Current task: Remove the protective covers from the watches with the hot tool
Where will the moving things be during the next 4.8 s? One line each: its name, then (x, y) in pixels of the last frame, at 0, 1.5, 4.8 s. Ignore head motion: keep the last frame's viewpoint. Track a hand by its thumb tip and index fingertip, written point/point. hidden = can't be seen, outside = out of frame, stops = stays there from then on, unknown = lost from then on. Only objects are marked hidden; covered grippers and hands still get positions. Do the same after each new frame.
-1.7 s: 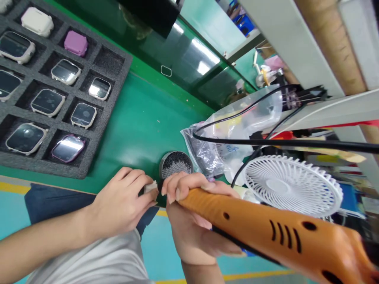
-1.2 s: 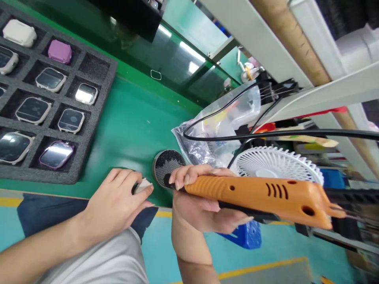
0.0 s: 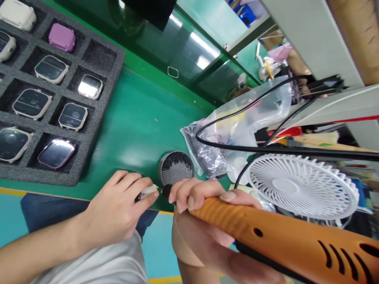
orange electric hand tool: (287, 241) (292, 225) hidden
right hand: (287, 278)/(229, 201) (291, 250)/(232, 184) unknown

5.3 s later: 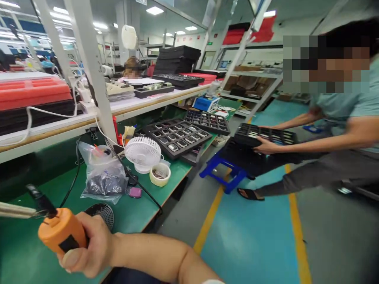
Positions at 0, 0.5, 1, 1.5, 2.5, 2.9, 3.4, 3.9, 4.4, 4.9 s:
orange electric hand tool: hidden hidden (99, 203) (73, 231) outside (16, 283) outside outside outside outside
purple watch case: hidden (61, 255) outside stops
round perforated screw tray: (101, 217) (101, 217) (101, 217) (101, 217) (102, 230) (98, 234) (88, 240) (69, 241) (81, 242) (80, 238)

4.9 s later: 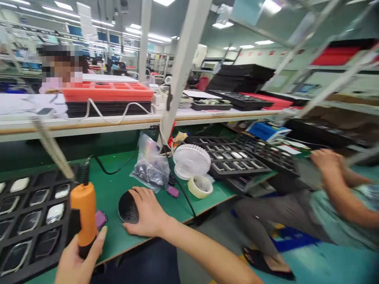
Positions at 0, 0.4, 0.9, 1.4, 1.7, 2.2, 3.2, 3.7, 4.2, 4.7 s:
orange electric hand tool: (84, 217) (87, 222) (81, 225) (82, 225) (74, 228) (79, 230) (80, 229) (82, 229) (85, 229) (80, 232)
round perforated screw tray: (129, 207) (127, 211) (127, 208) (128, 209) (124, 210) (127, 205) (123, 209) (122, 213) (126, 210) (127, 206)
left hand: (107, 233)/(98, 240) (101, 237)/(95, 247) (99, 240)/(92, 253) (99, 241)/(90, 256) (96, 242)/(88, 257) (99, 243)/(92, 257) (101, 241)/(95, 253) (102, 243)/(97, 255) (103, 243)/(98, 251) (101, 243)/(96, 250)
right hand: (124, 221)/(128, 195) (122, 219)/(125, 193) (123, 217)/(125, 195) (122, 221)/(125, 195) (119, 226)/(124, 193) (123, 217)/(125, 193) (118, 229)/(123, 190) (116, 233)/(122, 194) (119, 226)/(123, 195) (120, 227)/(127, 188)

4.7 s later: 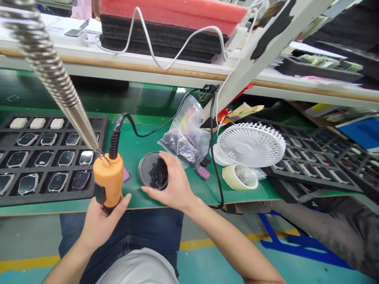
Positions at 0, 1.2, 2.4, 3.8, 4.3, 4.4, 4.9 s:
orange electric hand tool: (108, 181) (115, 183) (118, 166) (188, 163) (191, 163) (191, 163) (175, 168)
purple watch case: (126, 174) hidden hidden (134, 184) (135, 184) (134, 185) (137, 187)
left hand: (128, 198)/(122, 200) (130, 200)/(125, 204) (136, 184)/(130, 188) (142, 198)/(142, 193) (145, 200)/(144, 195) (143, 200)/(144, 195) (149, 203)/(149, 194)
right hand: (145, 189)/(158, 154) (151, 184)/(148, 156) (161, 176)/(156, 155) (194, 173)/(173, 158) (204, 174)/(171, 159) (204, 174)/(172, 159) (176, 171)/(166, 163)

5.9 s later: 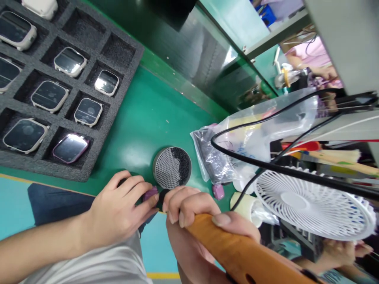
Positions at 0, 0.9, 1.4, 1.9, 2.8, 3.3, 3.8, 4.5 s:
orange electric hand tool: (252, 259) (316, 259) (316, 263) (288, 265) (249, 250) (320, 268) (304, 256) (284, 256)
left hand: (154, 205)/(156, 197) (152, 202)/(160, 196) (151, 203)/(161, 196) (147, 204)/(160, 196) (146, 202)/(157, 197) (139, 203)/(158, 198) (151, 205)/(154, 196) (149, 206)/(157, 199)
right hand: (228, 240)/(219, 222) outside/(254, 207) outside/(256, 213) (293, 277)/(249, 227) (227, 235)/(227, 218) outside/(254, 212) outside/(248, 208) (282, 248)/(236, 212)

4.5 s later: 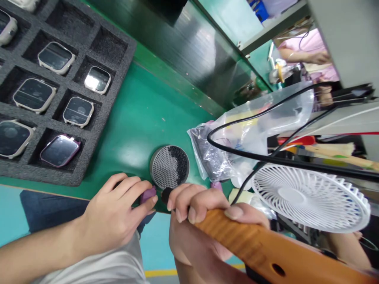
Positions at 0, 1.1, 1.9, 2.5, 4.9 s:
orange electric hand tool: (287, 259) (327, 271) (306, 258) (268, 253) outside
right hand: (284, 249)/(236, 214) outside/(258, 216) outside/(249, 211) (249, 245)/(236, 220) outside/(308, 236)

